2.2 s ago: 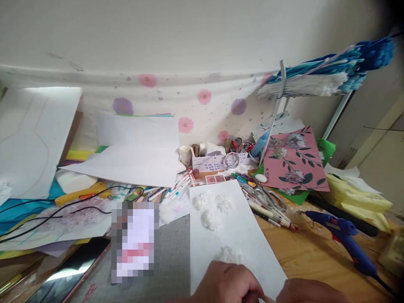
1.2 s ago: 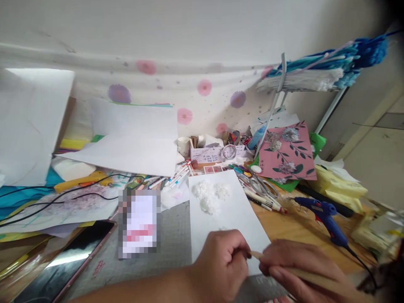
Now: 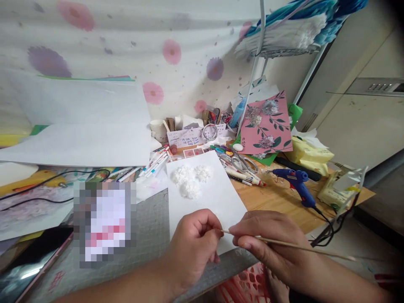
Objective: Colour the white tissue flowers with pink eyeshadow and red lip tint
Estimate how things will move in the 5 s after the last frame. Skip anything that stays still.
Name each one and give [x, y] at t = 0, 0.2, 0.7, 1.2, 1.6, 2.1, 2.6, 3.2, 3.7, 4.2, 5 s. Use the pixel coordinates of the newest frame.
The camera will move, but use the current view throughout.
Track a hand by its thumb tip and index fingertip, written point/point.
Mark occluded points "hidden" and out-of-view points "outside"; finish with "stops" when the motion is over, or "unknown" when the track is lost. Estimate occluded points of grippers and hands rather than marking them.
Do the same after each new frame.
flat wooden stick: [287, 245] [277, 237] [266, 214] [272, 228] [272, 227] [269, 215] [277, 238] [268, 260] [266, 260] [280, 244] [282, 248]
left hand: [222, 231]/[221, 239] [217, 231]/[217, 237] [220, 231]/[219, 237] [216, 236]/[220, 239] [221, 230]/[219, 236] [219, 229]/[221, 233] [216, 228]/[219, 231] [218, 223]/[217, 229] [216, 230]/[215, 231] [216, 229]/[216, 231] [215, 237]/[218, 239]
right hand: [239, 243]/[229, 241] [234, 232]/[228, 243] [238, 210]/[233, 227] [234, 226]/[232, 243] [234, 225]/[232, 240] [238, 215]/[234, 229] [236, 236]/[227, 234] [240, 254]/[225, 239] [237, 257]/[223, 240] [238, 239]/[231, 243] [240, 244]/[233, 245]

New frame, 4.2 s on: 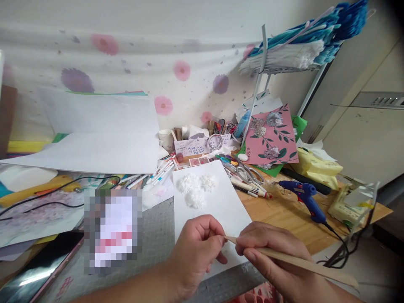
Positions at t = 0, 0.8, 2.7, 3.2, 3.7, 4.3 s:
flat wooden stick: [289, 260] [292, 266] [273, 228] stops
blue hot glue gun: [304, 194] [304, 194] [308, 187] [300, 190] stops
left hand: [223, 240]/[223, 243] [222, 249]/[225, 251] unknown
right hand: [246, 253]/[239, 256] [248, 257]/[241, 258] [303, 195]/[302, 198] [304, 206]/[297, 201] [297, 197]/[298, 197] [305, 192]/[308, 176]

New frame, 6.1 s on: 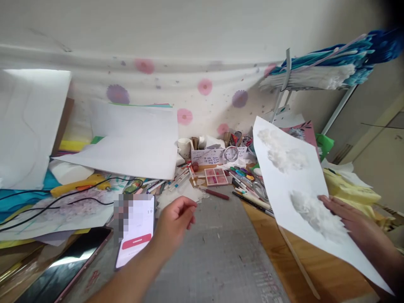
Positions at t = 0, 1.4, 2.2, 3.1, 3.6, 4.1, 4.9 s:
white sheet with tissue flowers: [303, 189] [219, 246] stops
pink eyeshadow palette: [216, 177] [212, 170] [197, 214] [195, 213] [213, 211] [202, 215] [201, 218]
left hand: [195, 204]/[194, 206] [203, 234]/[208, 235] [189, 203]/[205, 205] [210, 233]/[183, 194] [211, 229]/[190, 187] [192, 214]/[197, 189] [194, 212]/[193, 193]
right hand: [316, 194]/[302, 197] [211, 166]/[210, 162] [199, 270]/[195, 198] [216, 234]/[206, 207] [223, 221]/[217, 220] [223, 227]/[214, 212] [210, 242]/[206, 218]

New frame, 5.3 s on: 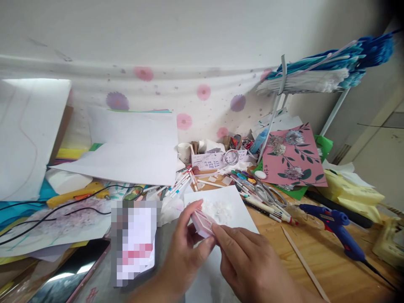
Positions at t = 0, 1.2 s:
left hand: [214, 233]/[202, 205] [196, 231]/[194, 196]
right hand: [227, 247]/[212, 230] [232, 212]/[229, 215]

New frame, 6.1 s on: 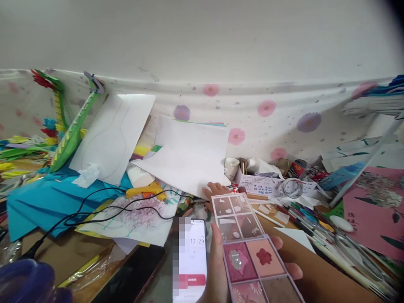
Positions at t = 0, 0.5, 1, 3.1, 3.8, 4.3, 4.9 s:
pink eyeshadow palette: [252, 269] [249, 263] [247, 257] [237, 252] [235, 257] [245, 262] [241, 257]
large blank white paper sheet: [184, 170] [184, 152] [189, 140] [179, 167] stops

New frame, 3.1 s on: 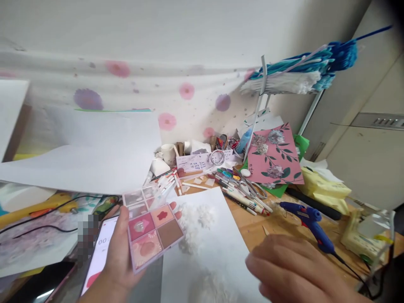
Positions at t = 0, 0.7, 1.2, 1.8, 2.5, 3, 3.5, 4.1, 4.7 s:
pink eyeshadow palette: [153, 231] [157, 236] [161, 236] [158, 233] [152, 228] [149, 224] [168, 242] stops
left hand: [129, 206]/[153, 198] [138, 217]/[158, 210] [142, 220]/[156, 208] [138, 208]/[160, 205] [125, 205]/[155, 194] [122, 205]/[151, 195] [146, 211]/[169, 210] [151, 212]/[172, 212] [152, 211]/[171, 210]

